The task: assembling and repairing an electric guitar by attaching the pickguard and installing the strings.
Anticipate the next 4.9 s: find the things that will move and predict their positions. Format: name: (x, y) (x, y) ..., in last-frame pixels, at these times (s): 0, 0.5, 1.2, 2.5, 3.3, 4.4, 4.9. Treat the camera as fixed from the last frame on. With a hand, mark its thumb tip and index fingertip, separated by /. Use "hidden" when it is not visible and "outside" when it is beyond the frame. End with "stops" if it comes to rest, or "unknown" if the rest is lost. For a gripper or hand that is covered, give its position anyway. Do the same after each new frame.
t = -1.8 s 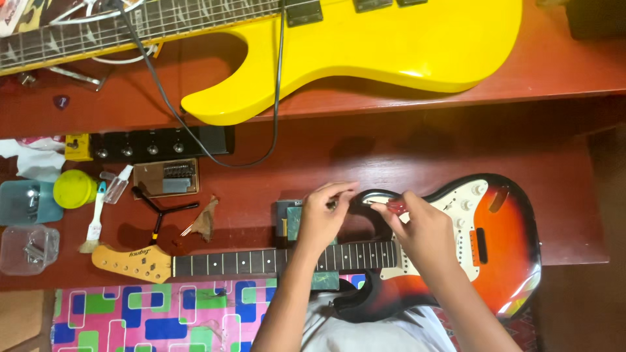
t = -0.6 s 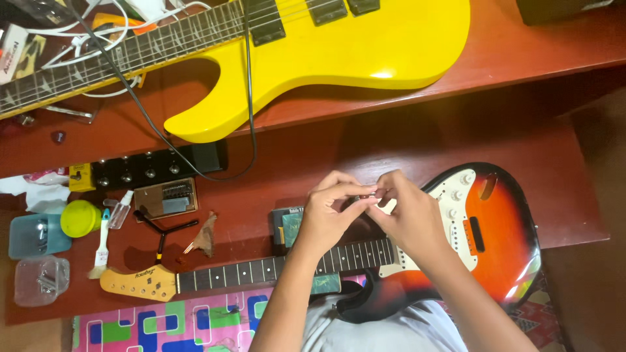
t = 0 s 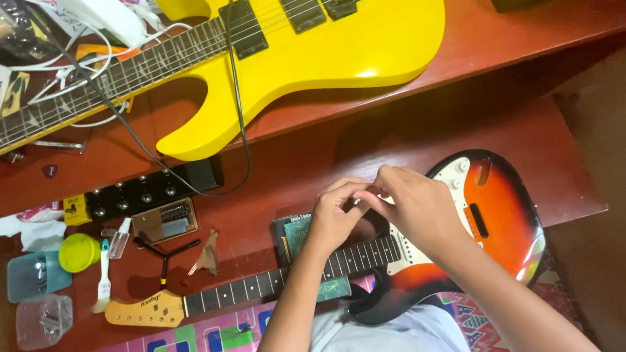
red-handled screwdriver: (373, 193) (383, 195) (380, 188) (581, 267) (558, 243) (568, 239) (562, 235)
left hand: (369, 200)/(375, 188) (384, 207)/(382, 196) (371, 200)/(380, 198) (317, 241)/(323, 238) (484, 254)/(491, 252) (481, 266)/(492, 244) (490, 261)/(502, 238)
right hand: (363, 194)/(380, 193) (370, 200)/(384, 197) (369, 205)/(369, 190) (598, 257)/(567, 260) (542, 244)/(553, 264) (556, 238)/(565, 255) (553, 237)/(563, 253)

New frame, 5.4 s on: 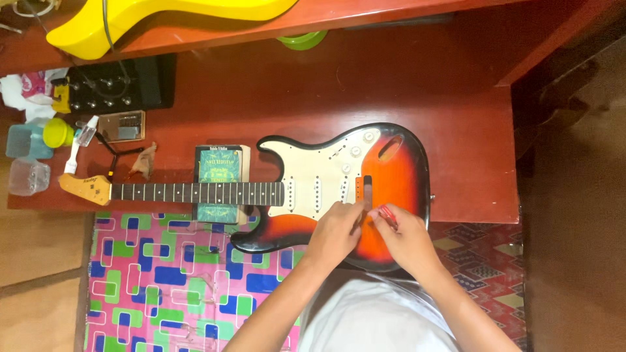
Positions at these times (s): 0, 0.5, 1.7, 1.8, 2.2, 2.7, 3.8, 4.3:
red-handled screwdriver: (386, 214) (417, 212) (398, 234) (400, 234) (399, 229) (399, 228) (396, 215) (374, 221)
left hand: (356, 228)/(365, 210) (356, 229)/(374, 198) (355, 222)/(352, 195) (355, 222)/(352, 195) (355, 223)/(352, 196) (355, 222)/(353, 198) (355, 222)/(358, 206) (376, 233)/(374, 210)
right hand: (374, 218)/(375, 220) (403, 206)/(388, 209) (383, 218)/(386, 239) (386, 219)/(389, 240) (385, 214)/(388, 236) (385, 212)/(388, 234) (381, 203)/(386, 222) (373, 222)/(375, 223)

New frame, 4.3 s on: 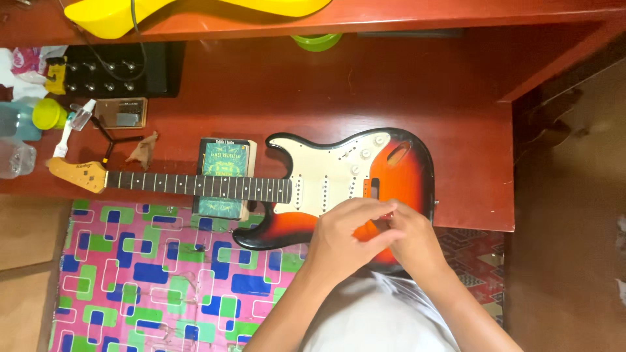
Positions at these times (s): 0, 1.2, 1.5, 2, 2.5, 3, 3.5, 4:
left hand: (395, 229)/(396, 206) (386, 216)/(387, 209) (388, 225)/(392, 211) (378, 215)/(380, 222) (374, 217)/(381, 217) (371, 208)/(385, 206) (389, 217)/(395, 217) (387, 223)/(394, 222)
right hand: (382, 221)/(383, 222) (381, 231)/(379, 218) (384, 222)/(387, 216) (383, 235)/(385, 224) (408, 228)/(372, 211) (380, 213)/(393, 215) (386, 221)/(393, 217) (394, 219)/(397, 219)

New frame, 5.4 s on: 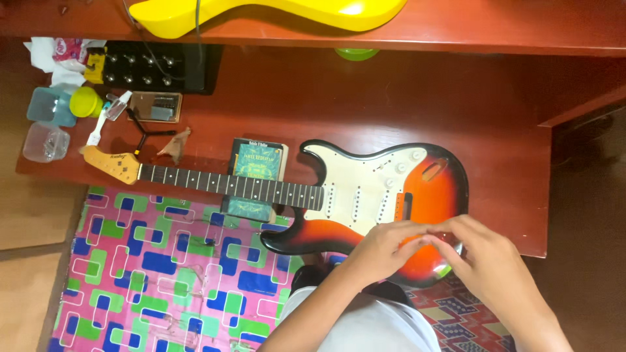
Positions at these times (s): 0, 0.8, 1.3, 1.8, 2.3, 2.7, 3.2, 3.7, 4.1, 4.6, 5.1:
red-handled screwdriver: (437, 236) (169, 210) (76, 181) outside outside outside (14, 164) (5, 163) outside (5, 163) (5, 164)
left hand: (426, 240)/(439, 230) (152, 215)/(172, 212) (80, 183)/(88, 183) outside/(11, 168) outside/(5, 163) outside (9, 167)/(28, 165) (5, 164)/(14, 175) outside/(7, 176) (7, 163)/(15, 171) (5, 163)/(13, 170)
right hand: (428, 244)/(430, 238) (156, 244)/(172, 219) (107, 202)/(108, 178) (13, 149)/(18, 150) (54, 154)/(63, 151) (51, 146)/(56, 142) (38, 150)/(42, 150) (40, 154)/(45, 153) (34, 153)/(39, 155) (28, 149)/(30, 152) (46, 151)/(50, 153)

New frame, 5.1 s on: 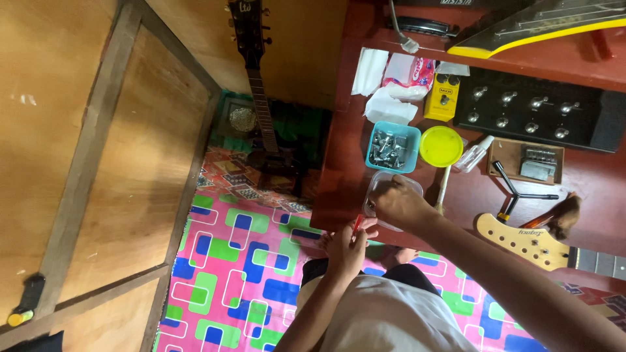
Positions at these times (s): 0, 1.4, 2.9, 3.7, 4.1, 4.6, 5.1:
red-handled screwdriver: (357, 226) (357, 216) (365, 206) (345, 208) (324, 202) (333, 209) (357, 199)
bunch of small screws: hidden (389, 206) hidden (349, 228) (327, 219) (335, 227) (366, 221)
left hand: (368, 227)/(369, 234) (368, 213)/(377, 200) (367, 197)/(386, 175) (338, 199)/(349, 176) (315, 191)/(323, 166) (325, 199)/(334, 175) (364, 193)/(379, 167)
right hand: (377, 204)/(379, 206) (400, 208)/(396, 202) (381, 248)/(370, 238) (445, 195)/(436, 185) (377, 206)/(381, 206) (377, 200)/(380, 203) (379, 241)/(378, 235)

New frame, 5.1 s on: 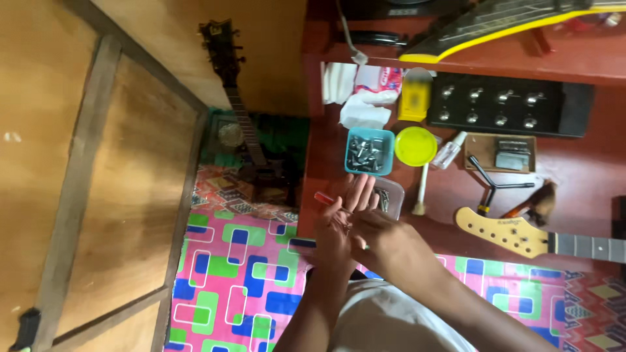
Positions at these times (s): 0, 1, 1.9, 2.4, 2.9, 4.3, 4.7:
red-handled screwdriver: (335, 204) outside outside (625, 211) outside outside outside
left hand: (340, 198)/(353, 172) outside outside outside/(620, 179) outside outside outside
right hand: (357, 244)/(356, 237) outside outside outside outside outside outside

